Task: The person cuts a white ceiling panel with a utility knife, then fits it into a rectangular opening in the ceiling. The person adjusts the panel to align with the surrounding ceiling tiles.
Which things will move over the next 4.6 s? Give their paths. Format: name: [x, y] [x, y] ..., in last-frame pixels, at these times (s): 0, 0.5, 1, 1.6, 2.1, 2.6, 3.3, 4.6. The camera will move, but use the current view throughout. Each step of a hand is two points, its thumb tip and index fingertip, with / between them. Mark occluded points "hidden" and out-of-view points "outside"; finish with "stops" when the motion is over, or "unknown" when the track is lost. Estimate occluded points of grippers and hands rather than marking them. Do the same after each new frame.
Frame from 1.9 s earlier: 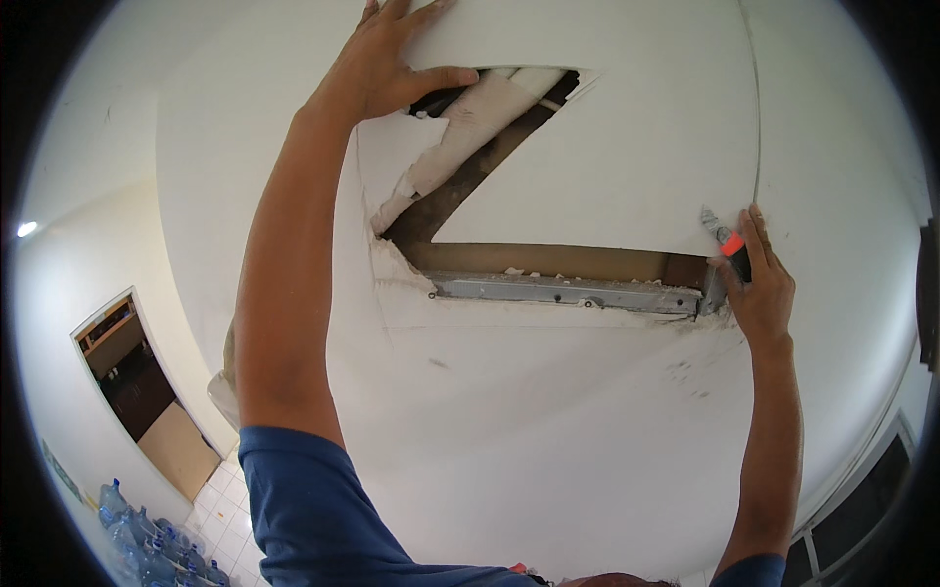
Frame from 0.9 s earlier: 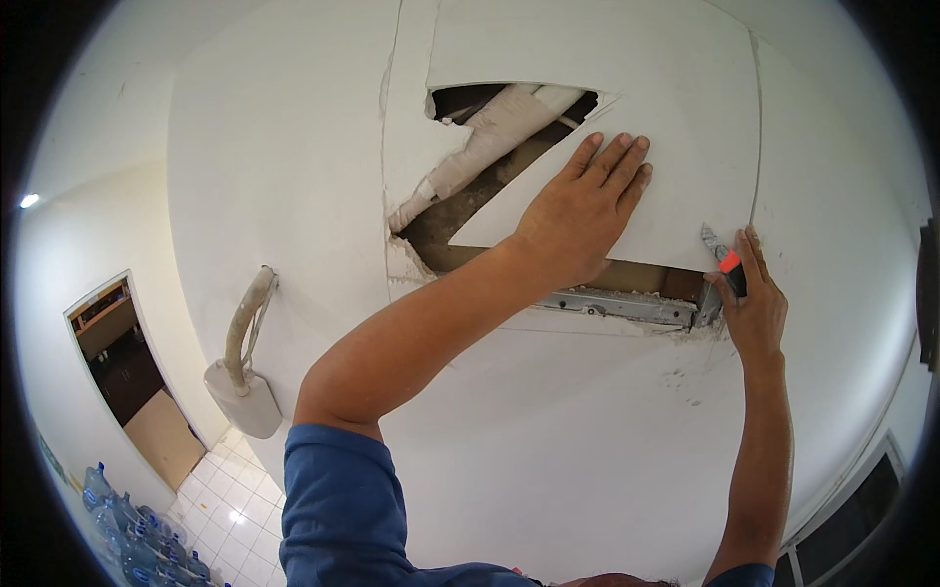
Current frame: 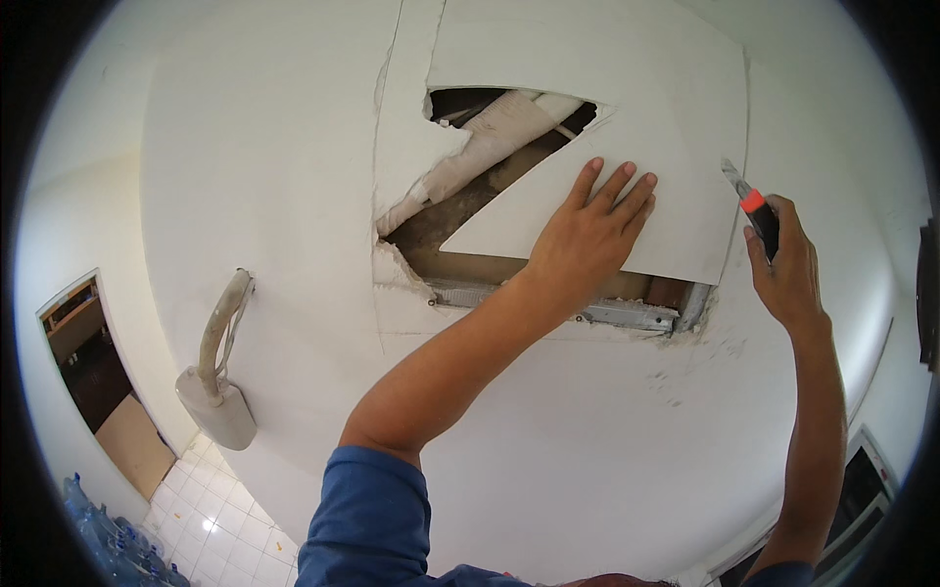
red and black utility knife: [755, 205] [663, 95] [576, 64] [569, 58] [688, 23] [670, 77] [763, 199] [753, 224]
left hand: [613, 235]/[648, 198] [625, 235]/[652, 204] [625, 244]/[655, 206] [626, 236]/[653, 205] [619, 233]/[650, 203] [613, 235]/[651, 205] [610, 238]/[650, 207] [597, 246]/[639, 218]
right hand: [750, 230]/[765, 198] [686, 98]/[662, 72] [612, 58]/[579, 51] [605, 50]/[569, 47] [713, 28]/[690, 14] [695, 78]/[669, 59] [739, 197]/[758, 202] [728, 209]/[741, 236]

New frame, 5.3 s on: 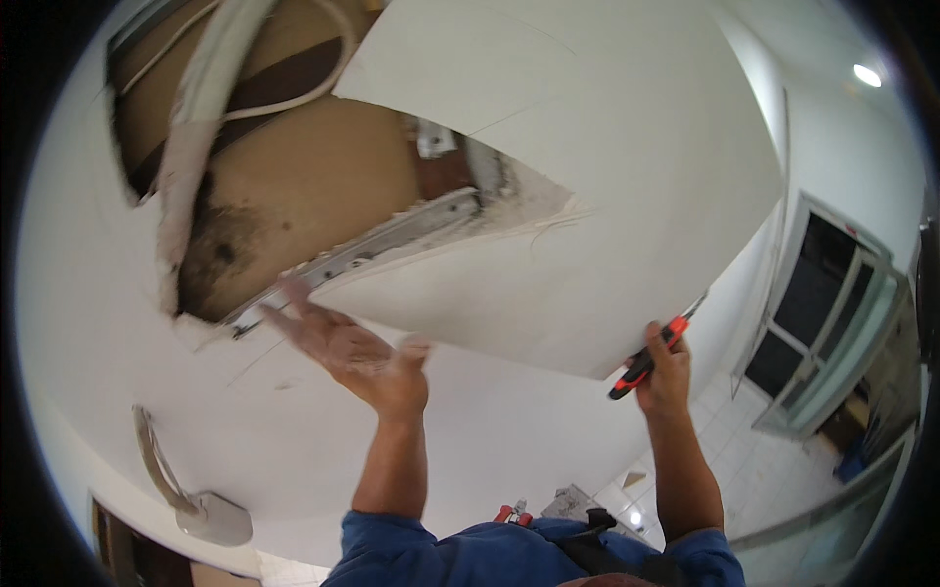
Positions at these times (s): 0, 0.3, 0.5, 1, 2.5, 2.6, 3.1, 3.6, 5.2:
white notched gypsum panel: [617, 205] [662, 316] [626, 390] [585, 434] [584, 433] [582, 433] [581, 432] [580, 430] [596, 446]
red and black utility knife: [668, 338] [651, 420] [658, 460] [646, 461] [591, 460] [589, 461] [617, 444] [619, 413] [633, 441]
left hand: [437, 327]/[293, 281] [510, 293]/[466, 286] [552, 327]/[542, 316] [562, 347]/[548, 340] [583, 351]/[575, 330] [580, 350]/[573, 329] [569, 358]/[562, 332] [556, 379]/[566, 365] [590, 402]/[598, 367]
right hand: [650, 324]/[647, 323] [630, 411]/[636, 411] [641, 466]/[646, 463] [638, 470]/[641, 455] [585, 467]/[592, 461] [584, 468]/[590, 462] [609, 450]/[615, 439] [612, 420]/[617, 411] [621, 445]/[629, 434]

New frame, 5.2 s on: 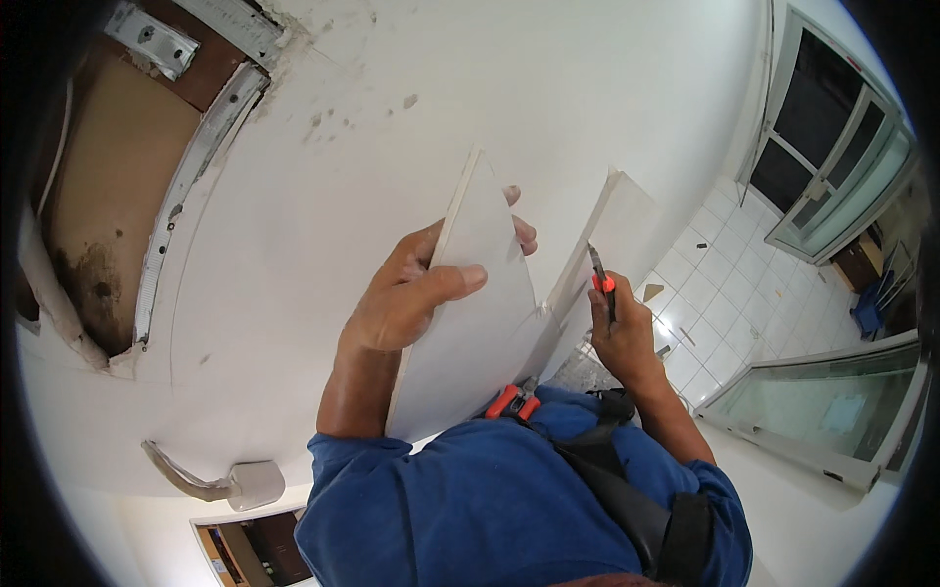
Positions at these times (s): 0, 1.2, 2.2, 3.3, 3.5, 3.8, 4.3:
white notched gypsum panel: [514, 335] [462, 340] [469, 322] [466, 336] [465, 331] [468, 331] [457, 325]
red and black utility knife: [605, 285] [561, 265] [580, 343] [565, 269] [564, 274] [578, 283] [570, 328]
left hand: [476, 280]/[506, 207] [403, 324]/[448, 264] [392, 266]/[426, 213] [397, 314]/[421, 238] [397, 315]/[421, 237] [400, 305]/[428, 227] [388, 287]/[418, 221]
right hand: [590, 291]/[598, 276] [559, 281]/[559, 256] [581, 345]/[585, 331] [558, 280]/[559, 259] [559, 284]/[562, 265] [565, 295]/[571, 280] [563, 339]/[564, 322]

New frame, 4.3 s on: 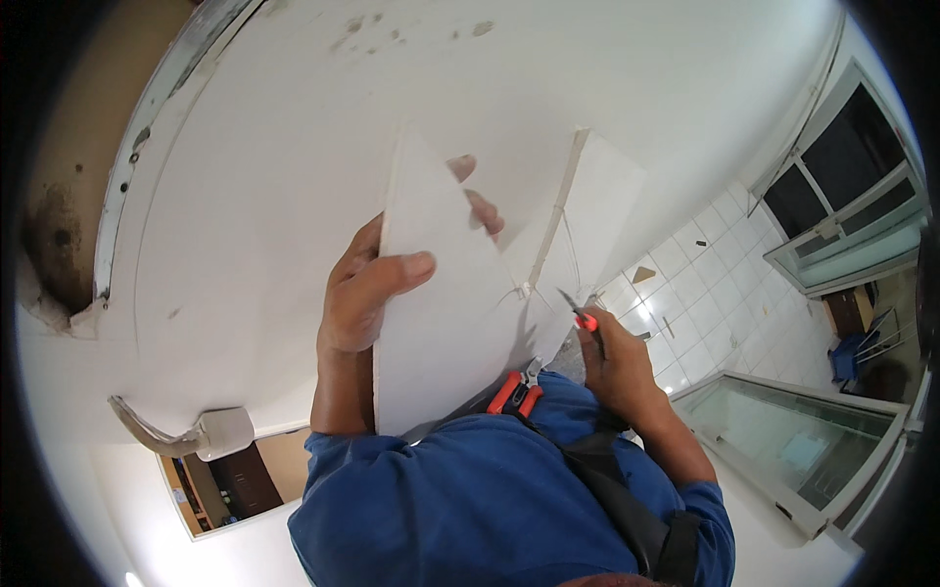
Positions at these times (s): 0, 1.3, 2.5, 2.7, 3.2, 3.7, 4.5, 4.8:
white notched gypsum panel: [496, 323] [531, 325] [506, 347] [505, 342] [510, 338] [511, 340] [514, 339] [500, 332]
red and black utility knife: [589, 323] [577, 321] [568, 322] [566, 325] [582, 326] [562, 314] [579, 322] [614, 335]
left hand: [424, 271]/[459, 180] [481, 286]/[516, 175] [445, 294]/[446, 181] [427, 295]/[454, 186] [451, 298]/[471, 184] [455, 297]/[459, 183] [463, 300]/[498, 185] [413, 288]/[456, 190]
right hand: [581, 333]/[584, 315] [566, 330]/[569, 312] [562, 333]/[565, 313] [562, 333]/[565, 313] [577, 339]/[580, 318] [557, 326]/[563, 304] [569, 334]/[573, 316] [607, 343]/[610, 333]

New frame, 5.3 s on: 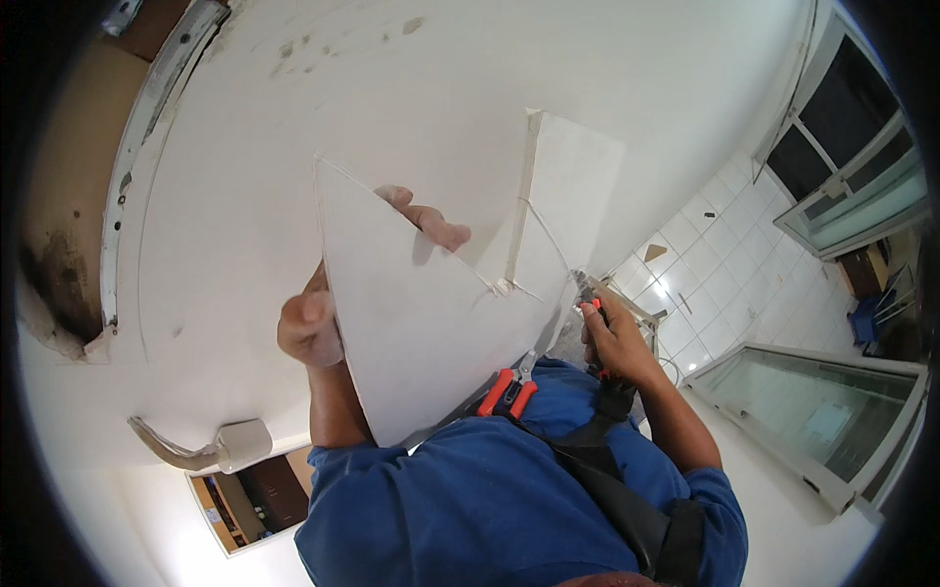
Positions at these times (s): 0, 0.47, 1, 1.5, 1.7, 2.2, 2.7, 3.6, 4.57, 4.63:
white notched gypsum panel: [482, 320] [490, 321] [474, 328] [477, 324] [474, 325] [482, 324] [478, 324] [472, 325] [471, 342] [471, 342]
red and black utility knife: [593, 305] [593, 320] [575, 329] [589, 314] [585, 315] [579, 328] [582, 312] [573, 331] [563, 359] [578, 340]
left hand: [317, 303]/[408, 184] [295, 287]/[436, 211] [311, 302]/[418, 225] [308, 306]/[419, 225] [312, 319]/[419, 233] [308, 300]/[443, 201] [302, 299]/[426, 218] [303, 311]/[427, 213] [314, 311]/[428, 220] [318, 318]/[432, 222]
right hand: [584, 308]/[582, 310] [584, 302]/[575, 313] [560, 325]/[557, 336] [576, 297]/[571, 309] [571, 300]/[567, 314] [559, 332]/[559, 344] [569, 295]/[568, 312] [556, 323]/[560, 340] [550, 359]/[552, 369] [569, 339]/[571, 348]

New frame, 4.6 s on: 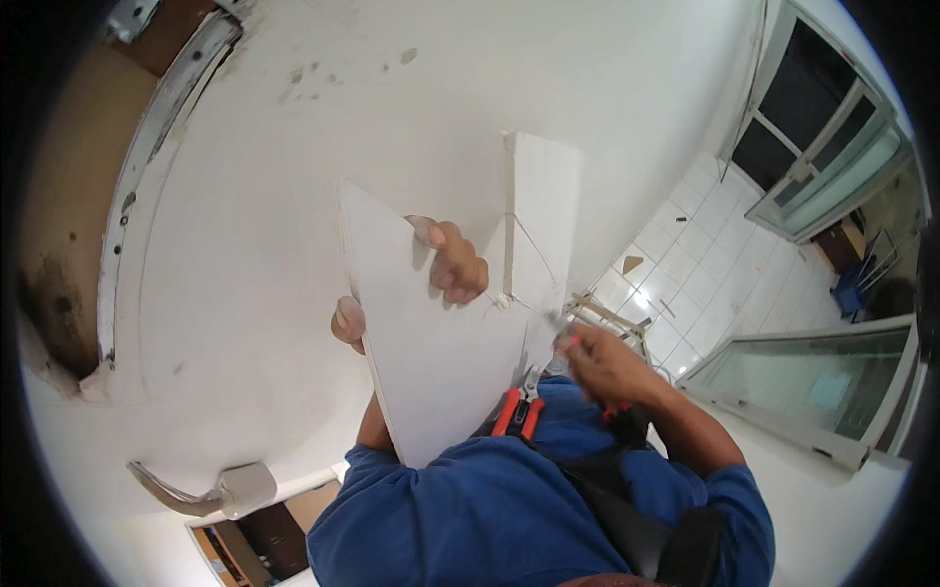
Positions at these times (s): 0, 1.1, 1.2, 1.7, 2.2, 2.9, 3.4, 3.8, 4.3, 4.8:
white notched gypsum panel: [485, 338] [475, 331] [477, 326] [471, 314] [461, 328] [471, 311] [488, 326] [495, 321] [503, 313] [509, 310]
red and black utility knife: [574, 340] [572, 247] [575, 248] [608, 312] [565, 254] [559, 238] [567, 238] [585, 234] [586, 242] [592, 230]
left hand: [332, 329]/[437, 229] [362, 336]/[468, 245] [366, 331]/[476, 238] [296, 279]/[421, 227] [278, 320]/[430, 266] [306, 283]/[461, 252] [569, 176]/[561, 125] [579, 175]/[581, 137] [589, 167]/[591, 128] [590, 168]/[593, 129]
right hand: [566, 340]/[569, 350] [560, 254]/[569, 248] [563, 253]/[571, 247] [598, 301]/[600, 292] [551, 262]/[561, 253] [556, 252]/[571, 245] [567, 252]/[582, 248] [580, 248]/[599, 248] stops

